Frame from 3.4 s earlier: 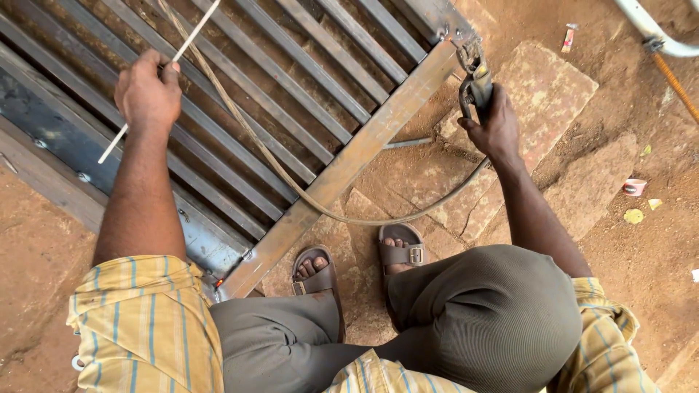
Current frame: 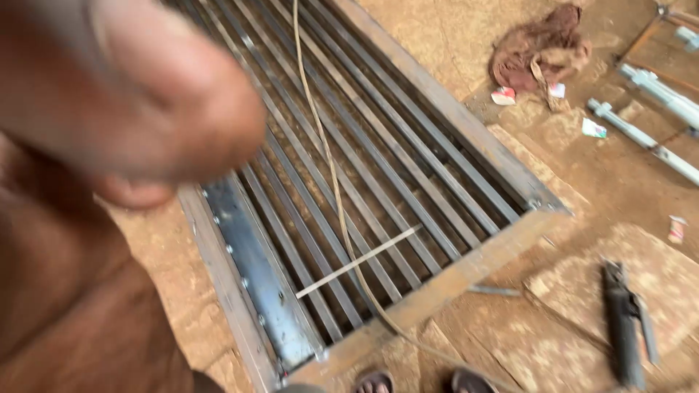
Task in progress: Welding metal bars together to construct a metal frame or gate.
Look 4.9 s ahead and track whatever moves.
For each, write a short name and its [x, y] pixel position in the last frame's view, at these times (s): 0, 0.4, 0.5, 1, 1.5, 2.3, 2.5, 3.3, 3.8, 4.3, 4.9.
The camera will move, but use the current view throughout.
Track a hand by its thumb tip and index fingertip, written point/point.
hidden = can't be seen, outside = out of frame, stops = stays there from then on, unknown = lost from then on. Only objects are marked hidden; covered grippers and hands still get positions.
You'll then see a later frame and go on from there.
black electrode holder with cable: [625, 322] [625, 322] [625, 322] [640, 321] [625, 316] [626, 316] [631, 290] [584, 254] stops
long white welding rod: [358, 262] [358, 262] [358, 262] [358, 262] [384, 254] [378, 231] [357, 236] [353, 223] [354, 218] [368, 229] [361, 227]
right hand: [615, 99]/[676, 54] [681, 189]/outside outside [636, 325]/[671, 332] [617, 319]/[635, 323] [616, 320]/[631, 319] [613, 318]/[647, 286] [563, 309]/[611, 270] stops

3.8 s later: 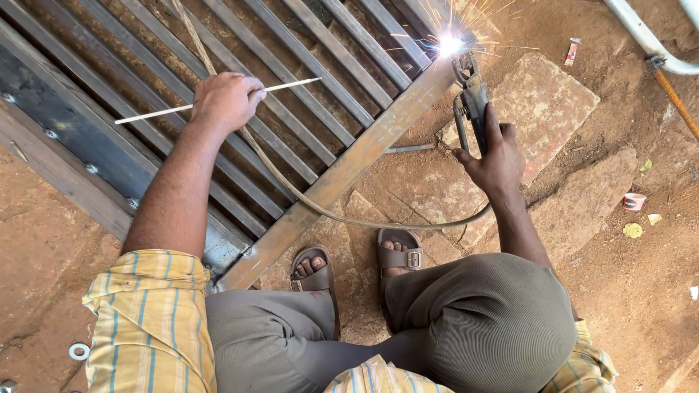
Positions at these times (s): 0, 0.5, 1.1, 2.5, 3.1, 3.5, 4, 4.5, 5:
long white welding rod: [218, 100] [242, 112] [232, 111] [243, 113] [282, 96] [307, 98] [306, 90] [303, 90] [299, 91]
left hand: [264, 95]/[260, 96] [273, 104]/[273, 101] [264, 106]/[263, 99] [275, 109]/[277, 102] [303, 91]/[305, 87] [337, 92]/[340, 85] [324, 85]/[326, 78] stops

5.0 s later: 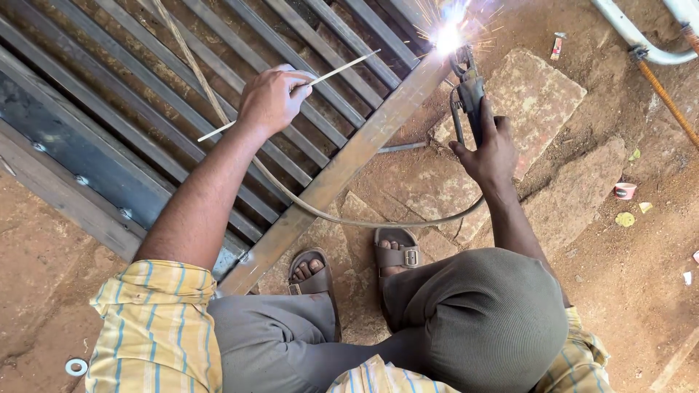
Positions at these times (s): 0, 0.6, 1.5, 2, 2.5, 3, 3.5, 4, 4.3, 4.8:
black electrode holder with cable: [470, 93] [474, 91] [475, 92] [475, 92] [478, 91] [482, 91] [478, 91] [511, 119] [490, 127] [443, 128]
long white welding rod: [289, 95] [287, 94] [286, 94] [286, 92] [286, 93] [285, 95] [284, 94] [277, 91] [276, 86] [305, 71]
left hand: [310, 88]/[310, 82] [307, 89]/[305, 81] [305, 87]/[303, 80] [306, 86]/[305, 79] [305, 87]/[305, 80] [304, 88]/[304, 82] [304, 87]/[303, 80] [304, 89]/[302, 82] [304, 86]/[303, 79] [333, 80]/[336, 74]
right hand: [451, 148]/[491, 98] [453, 147]/[494, 98] [454, 148]/[494, 99] [455, 146]/[496, 96] [457, 146]/[497, 96] [460, 145]/[501, 95] [458, 146]/[497, 98] [503, 126]/[494, 116] [485, 134]/[472, 131] [444, 148]/[428, 144]

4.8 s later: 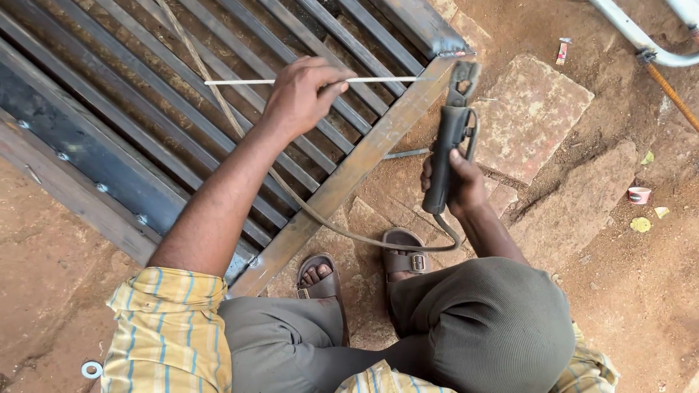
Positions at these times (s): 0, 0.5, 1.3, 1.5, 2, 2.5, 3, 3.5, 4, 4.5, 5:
black electrode holder with cable: [451, 133] [440, 140] [451, 136] [452, 142] [458, 137] [567, 200] [526, 200] [516, 211] stops
long white welding rod: [317, 81] [320, 80] [321, 84] [322, 83] [329, 82] [522, 91] [494, 104] [490, 109] [490, 116] stops
left hand: [343, 89]/[346, 83] [350, 86]/[357, 77] [358, 91]/[365, 84] [365, 91]/[373, 85] [369, 91]/[371, 88] [318, 43]/outside [278, 84]/[264, 45] [257, 94]/[242, 60] [265, 92]/[252, 58] [262, 90]/[250, 56] [352, 104]/[348, 53]
right hand: [452, 152]/[437, 150] [436, 167]/[430, 157] [442, 172]/[458, 147] [438, 168]/[450, 156] [451, 170]/[462, 156] [519, 233]/[558, 204] [491, 227]/[529, 199] [479, 241]/[527, 208] stops

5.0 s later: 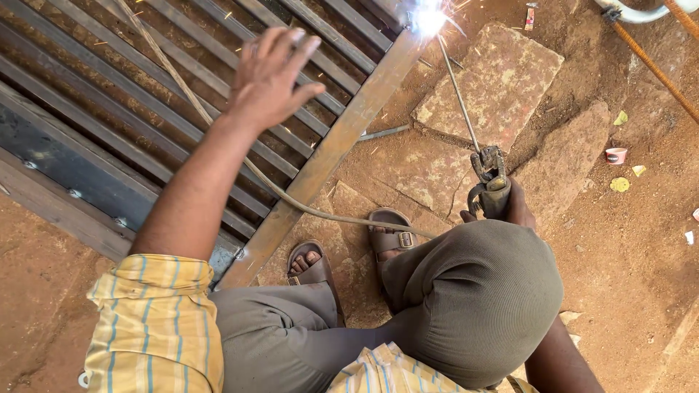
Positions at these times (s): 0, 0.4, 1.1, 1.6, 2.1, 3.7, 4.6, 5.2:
black electrode holder with cable: [491, 182] [493, 181] [492, 181] [493, 180] [495, 179] [481, 141] [485, 58] [573, 130]
long white welding rod: [459, 90] [459, 84] [459, 88] [460, 87] [464, 85] [355, 28] hidden hidden
left hand: [321, 90]/[311, 37] [339, 99]/[334, 45] [333, 94]/[327, 43] [333, 94]/[327, 44] [333, 95]/[326, 45] [401, 55]/[411, 27] [349, 4]/outside outside
right hand: [459, 218]/[499, 181] [460, 217]/[504, 179] [459, 217]/[501, 179] [459, 215]/[501, 180] [461, 213]/[505, 176] [486, 164]/[459, 116] [475, 55]/[495, 23] [586, 127]/[586, 119]

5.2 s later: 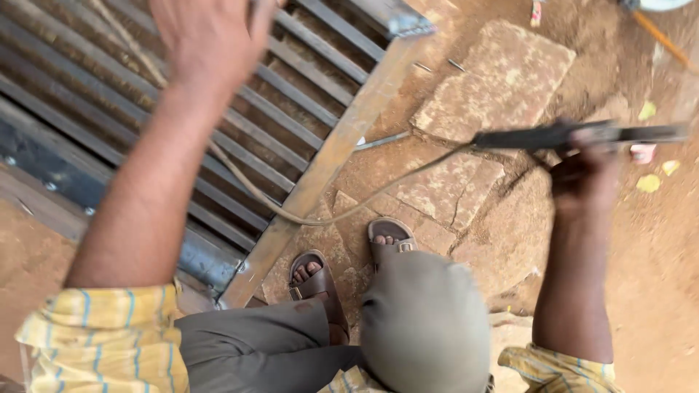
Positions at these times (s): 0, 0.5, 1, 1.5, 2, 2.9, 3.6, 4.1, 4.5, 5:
black electrode holder with cable: [573, 136] [455, 176] [425, 198] [420, 199] [422, 199] [431, 199] [426, 196] stops
long white welding rod: hidden [527, 93] [460, 103] [451, 107] [456, 103] [461, 110] [458, 106] [462, 101] [458, 106] [458, 100]
left hand: [270, 22]/outside [430, 71]/[428, 8] [400, 70]/[388, 19] [407, 66]/[387, 14] [407, 62]/[388, 13] [405, 58]/[390, 10] [405, 56]/[384, 7] [402, 55]/[382, 7] [404, 53]/[386, 5] [398, 54]/[379, 5]
right hand: [587, 134]/[588, 123] [458, 173]/[471, 163] [417, 197]/[433, 187] [414, 201]/[431, 190] [416, 202]/[437, 192] [426, 199]/[435, 189] [422, 196]/[433, 185] [426, 194]/[437, 185] [420, 194]/[431, 186] [421, 192]/[432, 183]

